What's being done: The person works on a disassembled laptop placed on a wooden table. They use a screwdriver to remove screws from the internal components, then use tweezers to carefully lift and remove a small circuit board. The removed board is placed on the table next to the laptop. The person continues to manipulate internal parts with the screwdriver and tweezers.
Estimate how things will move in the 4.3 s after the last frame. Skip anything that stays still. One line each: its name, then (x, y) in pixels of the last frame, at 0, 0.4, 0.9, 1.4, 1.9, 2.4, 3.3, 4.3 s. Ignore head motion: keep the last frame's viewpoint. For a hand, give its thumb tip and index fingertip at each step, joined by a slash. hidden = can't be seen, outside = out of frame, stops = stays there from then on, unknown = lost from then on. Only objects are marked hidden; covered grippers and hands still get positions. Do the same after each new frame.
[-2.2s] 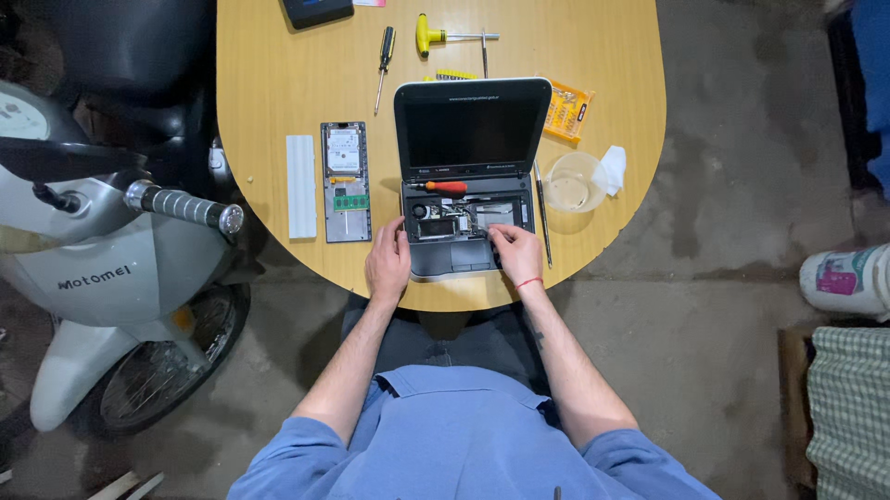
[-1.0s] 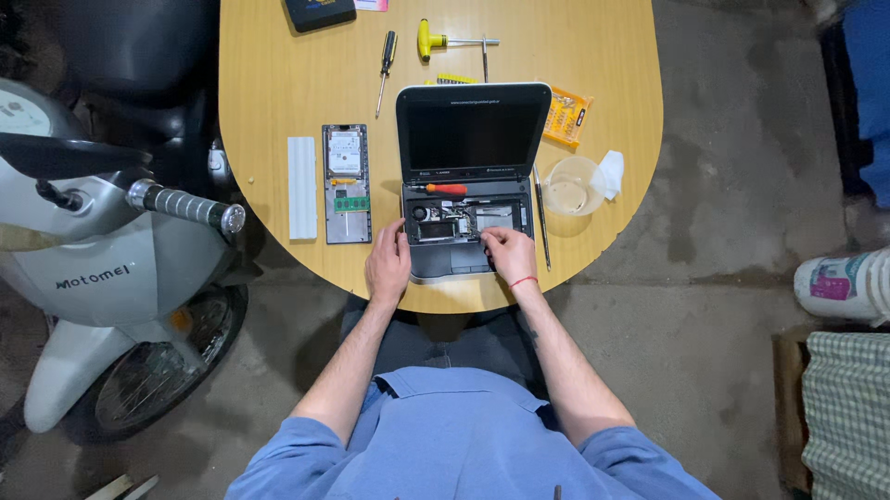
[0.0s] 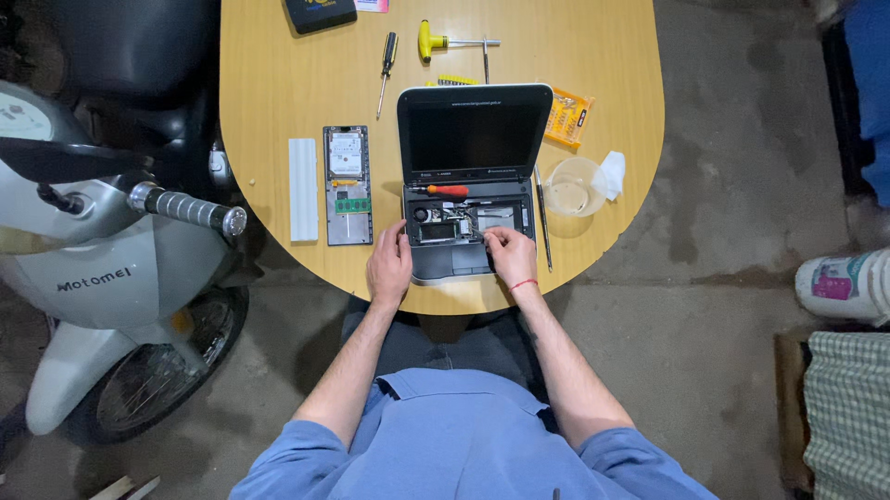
metal tweezers: (485, 233) (483, 231) (480, 231) (486, 231) (496, 231) (502, 218) stops
small silver circuit board: (466, 225) (466, 225) (466, 225) (472, 225) (481, 231) stops
right hand: (487, 234)/(484, 233) (485, 235)/(482, 231) (482, 232)/(479, 233) (488, 231)/(486, 231) (497, 232)/(495, 232) (505, 219)/(505, 218) stops

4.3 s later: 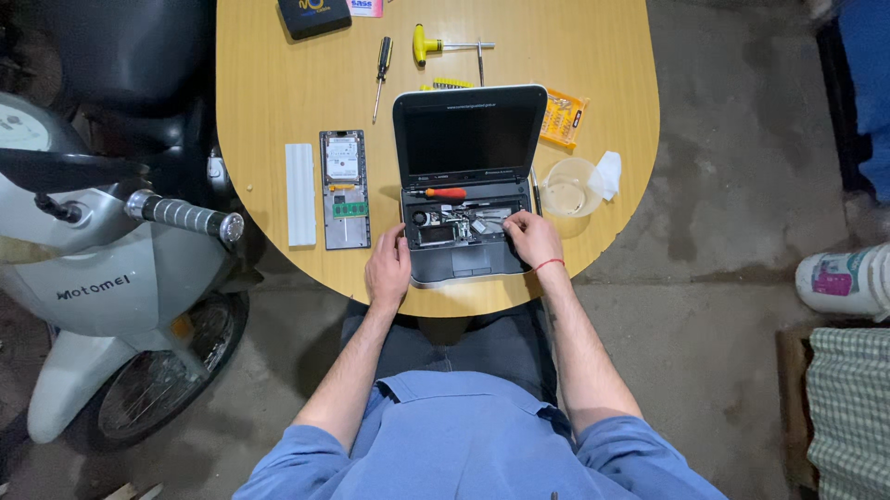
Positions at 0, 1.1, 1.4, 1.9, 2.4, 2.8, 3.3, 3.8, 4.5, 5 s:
right hand: (507, 223)/(504, 223) (505, 226)/(503, 225) (504, 226)/(501, 226) (503, 227)/(500, 227) (501, 229)/(498, 227) (501, 223)/(500, 223) (508, 212)/(505, 213) (507, 215)/(505, 218) (518, 211)/(517, 210) (503, 227)/(494, 213)

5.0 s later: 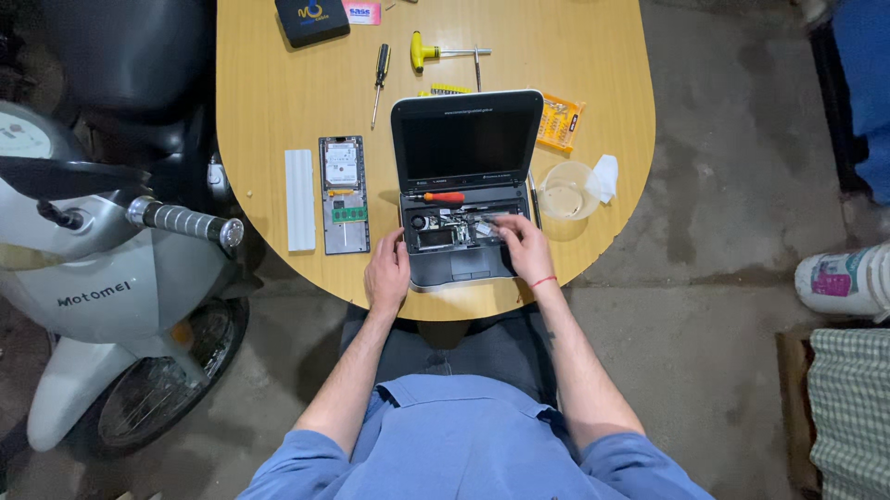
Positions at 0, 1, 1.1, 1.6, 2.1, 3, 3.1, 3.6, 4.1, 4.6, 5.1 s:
black-handled brush: (537, 208) (537, 208) (537, 208) (537, 208) (545, 210) (554, 205) (557, 202) (534, 204) (511, 222) (511, 239) (503, 233)
metal tweezers: (495, 222) (483, 194) (482, 196) (487, 194) stops
right hand: (501, 231)/(492, 218) (492, 191)/(490, 193) (491, 191)/(490, 192) (503, 201)/(500, 197) (542, 232)/(546, 228) (537, 245)/(542, 241) (536, 247)/(541, 237) (525, 255)/(528, 239) (502, 264)/(501, 247) (521, 232)/(508, 234) (489, 234)/(486, 231)

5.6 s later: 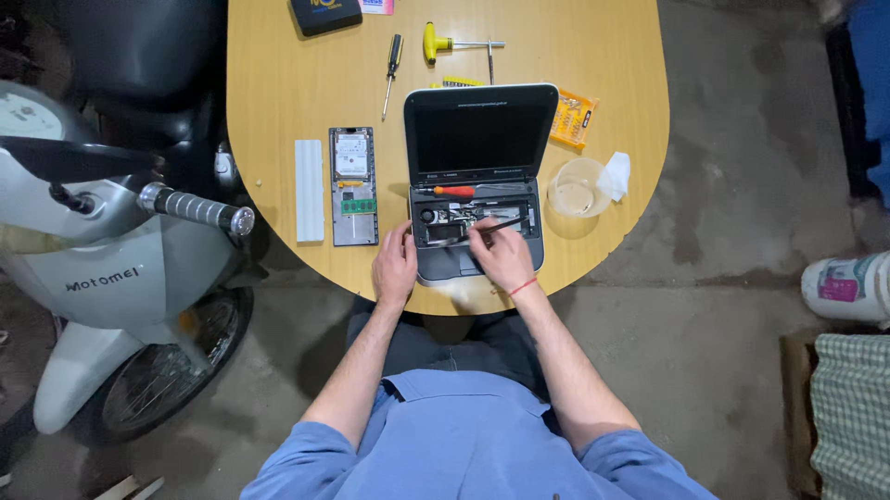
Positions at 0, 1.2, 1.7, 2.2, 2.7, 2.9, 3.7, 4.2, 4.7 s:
black-handled brush: (485, 232) (463, 217) (470, 215) (476, 215) (481, 214) (470, 213) (509, 213) (540, 214) (558, 220)
right hand: (471, 234)/(469, 231) (451, 216)/(445, 213) (455, 216)/(451, 215) (461, 213)/(456, 211) (464, 210)/(459, 207) (459, 212)/(456, 209) (497, 209)/(492, 208) (528, 209)/(525, 207) (547, 212)/(544, 211)

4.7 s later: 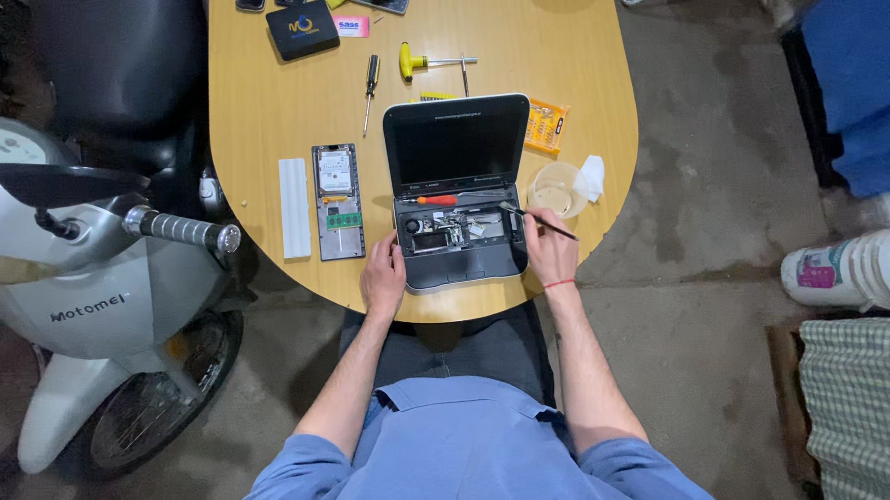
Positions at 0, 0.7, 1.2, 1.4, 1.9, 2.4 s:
black-handled brush: (538, 222) (554, 230) (547, 233) (553, 238) stops
right hand: (527, 216)/(525, 215) (541, 229)/(544, 229) (539, 231)/(533, 220) (545, 237)/(542, 232) (545, 238)/(545, 237) (538, 230)/(533, 224)

